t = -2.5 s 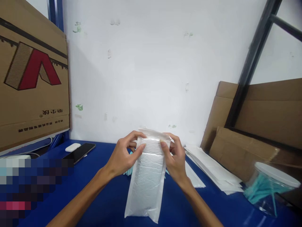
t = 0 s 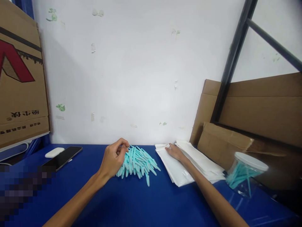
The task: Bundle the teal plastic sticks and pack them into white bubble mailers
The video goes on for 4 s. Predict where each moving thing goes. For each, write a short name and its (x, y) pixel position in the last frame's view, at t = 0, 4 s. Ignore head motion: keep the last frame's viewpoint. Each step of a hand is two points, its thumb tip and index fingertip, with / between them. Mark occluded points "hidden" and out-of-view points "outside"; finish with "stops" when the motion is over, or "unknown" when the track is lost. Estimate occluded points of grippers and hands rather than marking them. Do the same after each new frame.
white bubble mailer: (176, 166) (196, 149)
left hand: (126, 146)/(128, 149) (171, 145)/(167, 142)
right hand: (166, 149)/(167, 147) (202, 131)/(200, 131)

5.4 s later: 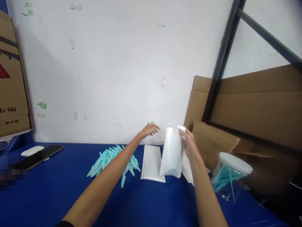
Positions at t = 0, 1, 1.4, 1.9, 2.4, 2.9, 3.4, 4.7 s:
white bubble mailer: (172, 151) (160, 155) (155, 164) (155, 166) (150, 165) stops
right hand: (179, 129)/(178, 129) (162, 135)/(161, 138) (158, 149)/(159, 151) (156, 150)/(164, 148) (150, 164)/(152, 157) (154, 139)/(154, 141) (124, 156)/(123, 159) (119, 161)/(119, 165)

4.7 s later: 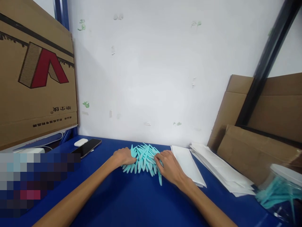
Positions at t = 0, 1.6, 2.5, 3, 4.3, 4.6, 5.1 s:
bundle of teal plastic sticks: hidden (159, 162) (160, 172) (150, 157) (152, 149) stops
right hand: (156, 157)/(156, 162) (166, 154)/(159, 144) (161, 161)/(153, 154) (151, 163)/(149, 158) (159, 151)/(160, 163) (160, 151)/(160, 161) (160, 151)/(158, 160)

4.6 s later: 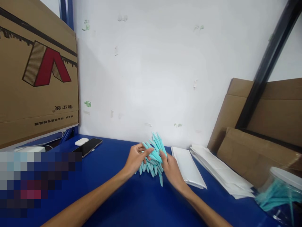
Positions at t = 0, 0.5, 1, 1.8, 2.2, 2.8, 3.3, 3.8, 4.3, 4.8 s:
bundle of teal plastic sticks: (155, 149) (156, 150) (152, 152) (153, 152) (153, 151) (150, 155) (150, 155) (148, 157) (128, 148) (133, 144)
left hand: (156, 149)/(152, 150) (155, 148)/(150, 152) (153, 148)/(152, 148) (152, 145)/(149, 150) (152, 146)/(150, 149) (153, 148)/(153, 149) (153, 147)/(151, 151) (151, 147)/(150, 153) (133, 138)/(131, 140) (145, 136)/(135, 148)
right hand: (161, 151)/(161, 161) (161, 152)/(159, 161) (158, 154)/(157, 164) (159, 154)/(158, 165) (159, 154)/(158, 164) (155, 158)/(156, 169) (157, 155)/(157, 168) (155, 157)/(152, 175) (160, 157)/(158, 155) (160, 152)/(154, 151)

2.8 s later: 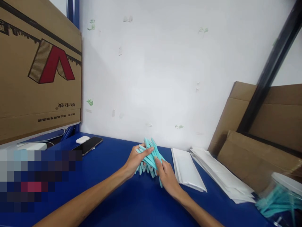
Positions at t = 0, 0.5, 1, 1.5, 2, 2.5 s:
bundle of teal plastic sticks: (151, 155) (150, 155) (149, 158) (129, 147) (134, 144) (146, 158)
left hand: (154, 148)/(154, 149) (154, 148)/(152, 151) (152, 147)/(151, 154) (134, 138)/(132, 140) (147, 136)/(136, 148) (158, 149)/(153, 159)
right hand: (156, 158)/(156, 170) (158, 156)/(158, 169) (156, 158)/(152, 176) (161, 158)/(158, 156) (161, 153)/(155, 152) (147, 160)/(140, 158)

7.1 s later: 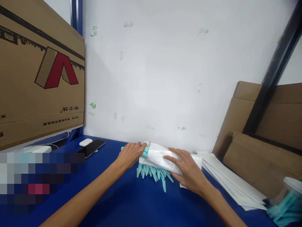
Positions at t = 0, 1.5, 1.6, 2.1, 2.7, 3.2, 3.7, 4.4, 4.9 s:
bundle of teal plastic sticks: (141, 151) (145, 158) hidden hidden hidden hidden hidden hidden hidden
white bubble mailer: (168, 160) (165, 163) (165, 163) (163, 161) (160, 164) (160, 152) (156, 143) (155, 179) (152, 182)
left hand: (136, 150)/(143, 149) (147, 164)/(145, 157) (147, 165)/(145, 157) (149, 155)/(148, 152) (155, 158)/(153, 158) (151, 166)/(158, 155) (163, 162)/(162, 149) (164, 162)/(168, 160) (155, 146)/(156, 140)
right hand: (174, 168)/(164, 157) (175, 171)/(164, 158) (175, 171)/(164, 159) (174, 170)/(164, 157) (168, 174)/(157, 158) (172, 163)/(166, 149) (160, 155)/(162, 137) (176, 142)/(177, 150) (174, 144)/(171, 141)

